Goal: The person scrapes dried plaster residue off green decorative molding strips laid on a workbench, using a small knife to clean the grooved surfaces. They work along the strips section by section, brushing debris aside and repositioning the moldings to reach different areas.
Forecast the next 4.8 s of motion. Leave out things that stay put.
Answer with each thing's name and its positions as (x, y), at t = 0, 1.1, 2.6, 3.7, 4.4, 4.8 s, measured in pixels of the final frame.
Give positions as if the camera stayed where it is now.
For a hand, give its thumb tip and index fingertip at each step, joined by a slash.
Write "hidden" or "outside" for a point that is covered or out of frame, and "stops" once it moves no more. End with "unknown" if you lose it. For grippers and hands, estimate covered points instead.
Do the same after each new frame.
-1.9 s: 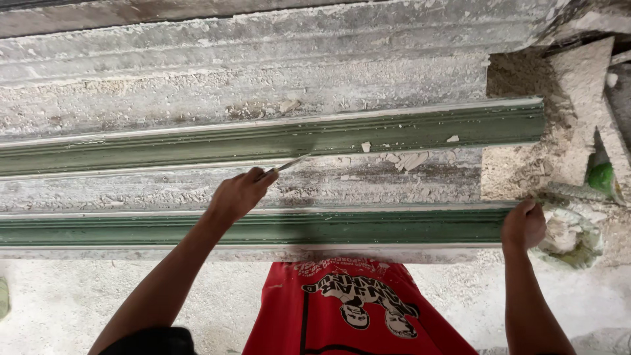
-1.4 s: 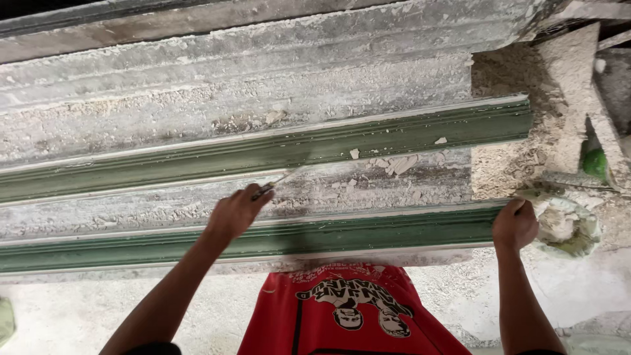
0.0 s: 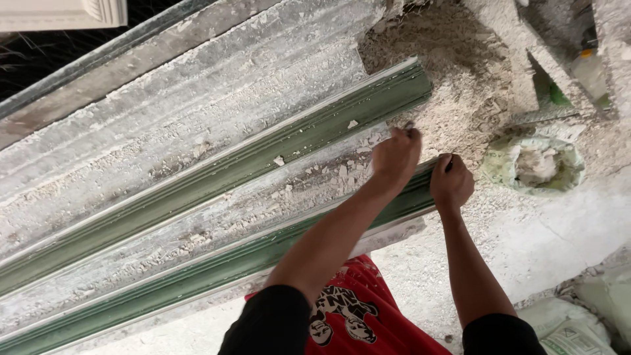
small putty knife with purple handle: (409, 128) (250, 219) outside outside outside outside
olive green molding strip: (222, 175) (183, 188) outside stops
small flat gray scraper piece: (449, 165) hidden hidden outside hidden hidden
left hand: (410, 142)/(406, 136) (259, 225)/(242, 211) outside outside outside outside
right hand: (447, 154)/(444, 162) (439, 84)/(449, 70) (162, 304)/(175, 298) outside outside outside

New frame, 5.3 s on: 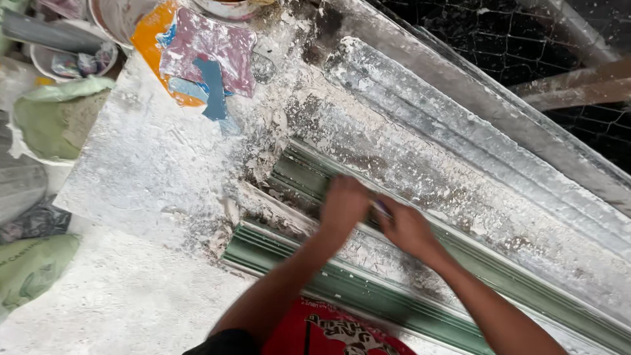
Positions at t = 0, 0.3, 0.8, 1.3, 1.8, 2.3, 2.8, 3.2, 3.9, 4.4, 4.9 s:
small putty knife with purple handle: (380, 207) (305, 164) (323, 178) (356, 180) (316, 170) (337, 169) (300, 164) (360, 201) (352, 193) (368, 201) (357, 194)
small flat gray scraper piece: hidden hidden hidden (269, 164) (372, 237) (457, 298) (450, 304) (450, 303) (448, 298) hidden hidden
left hand: (355, 197)/(350, 193) (292, 169)/(291, 161) (307, 176)/(306, 160) (283, 193)/(274, 172) (306, 188)/(307, 175) (328, 169)/(330, 159) (275, 155)/(306, 167) (322, 186)/(350, 191) (333, 186)/(355, 187) (346, 186)/(366, 190) (338, 179)/(360, 187)
right hand: (373, 212)/(371, 193) (317, 181)/(314, 164) (327, 187)/(324, 170) (355, 187)/(350, 181) (354, 225)/(352, 208) (450, 296)/(467, 289) (446, 297)/(464, 292) (446, 296)/(465, 291) (443, 296)/(460, 288) stops

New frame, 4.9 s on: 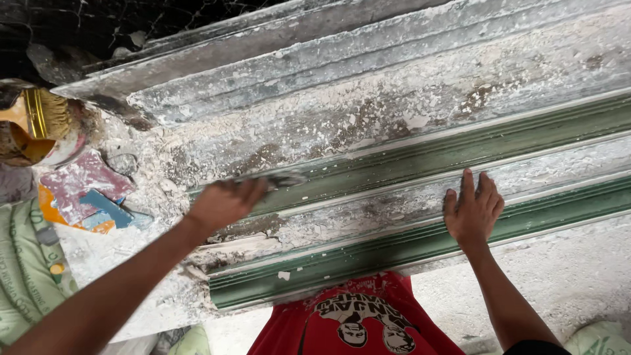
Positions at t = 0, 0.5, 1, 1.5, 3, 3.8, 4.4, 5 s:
small putty knife with purple handle: (276, 181) (307, 174) (321, 158) (337, 155) (376, 149) (457, 116) (456, 124) (445, 123)
left hand: (248, 184)/(272, 175) (273, 187)/(291, 169) (310, 173)/(314, 166) (330, 159)/(345, 145) (367, 157)/(389, 138) (443, 123)/(439, 115) (435, 135)/(450, 116) (426, 137)/(441, 116)
right hand: (451, 192)/(468, 170) (452, 191)/(469, 169) (450, 195)/(467, 173) (449, 197)/(466, 175) (444, 196)/(463, 174) (424, 196)/(441, 173) (557, 160)/(580, 141) (559, 161)/(583, 143)

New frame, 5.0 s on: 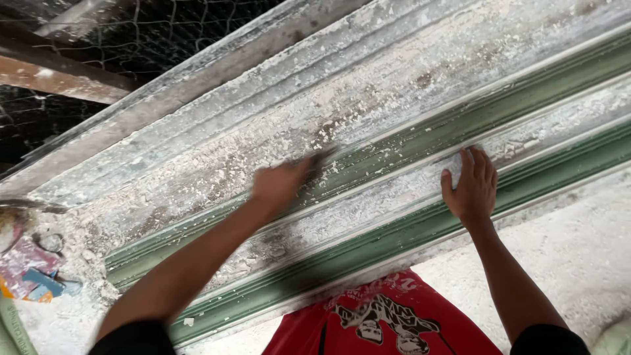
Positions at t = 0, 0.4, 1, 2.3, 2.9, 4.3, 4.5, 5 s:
small putty knife with purple handle: (319, 158) (328, 154) (398, 124) (479, 107) (430, 126) (392, 119) (511, 69) (473, 103)
left hand: (304, 174)/(314, 152) (308, 169)/(320, 152) (377, 137)/(393, 120) (457, 119)/(458, 115) (415, 138)/(425, 123) (387, 131)/(381, 125) (502, 83)/(487, 85) (437, 126)/(468, 101)
right hand: (446, 170)/(464, 149) (449, 170)/(466, 147) (449, 173)/(462, 152) (449, 176)/(462, 154) (433, 180)/(450, 158) (582, 112)/(597, 89) (586, 112)/(598, 88) (577, 118)/(590, 93)

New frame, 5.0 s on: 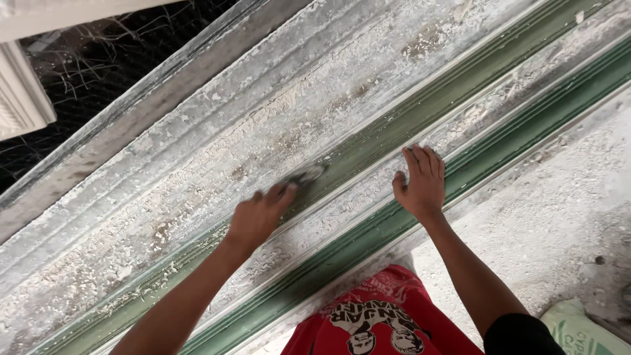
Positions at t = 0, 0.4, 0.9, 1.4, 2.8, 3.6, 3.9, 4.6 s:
small putty knife with purple handle: (301, 178) (404, 103) (307, 148) (295, 163) (378, 124) (387, 97) (469, 42) (485, 49)
small flat gray scraper piece: hidden hidden hidden hidden (496, 113) hidden hidden (617, 19)
left hand: (273, 204)/(294, 179) (378, 129)/(390, 111) (303, 159)/(294, 153) (295, 174)/(291, 162) (353, 149)/(370, 125) (393, 101)/(382, 95) (460, 59)/(446, 59) (458, 76)/(473, 53)
right hand: (400, 171)/(405, 149) (387, 181)/(396, 155) (490, 110)/(497, 86) (496, 103)/(503, 79) (492, 108)/(493, 86) (530, 87)/(533, 60) (622, 5)/outside (611, 13)/outside

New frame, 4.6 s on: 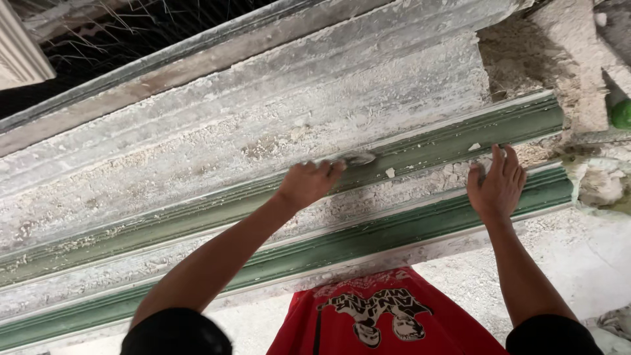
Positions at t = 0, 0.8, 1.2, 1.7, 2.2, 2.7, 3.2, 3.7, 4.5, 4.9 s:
small putty knife with purple handle: (351, 161) (319, 171) (341, 156) (362, 143) (436, 129) (393, 138) (405, 137) (439, 131) (557, 93) (470, 121)
small flat gray scraper piece: (482, 172) (476, 173) hidden hidden hidden (547, 173) stops
left hand: (322, 177)/(337, 162) (306, 182)/(320, 166) (329, 169)/(334, 153) (351, 154)/(349, 148) (417, 139)/(418, 124) (385, 143)/(379, 137) (391, 152)/(402, 136) (421, 146)/(434, 131) (536, 105)/(539, 92) (466, 129)/(465, 118)
right hand: (478, 165)/(498, 145) (469, 167)/(490, 148) (473, 165)/(491, 146) (491, 164)/(509, 143) (503, 164)/(525, 144) (499, 169)/(519, 150) (495, 171)/(516, 152) (494, 173)/(514, 154) (495, 166)/(518, 146) (493, 168)/(517, 149)

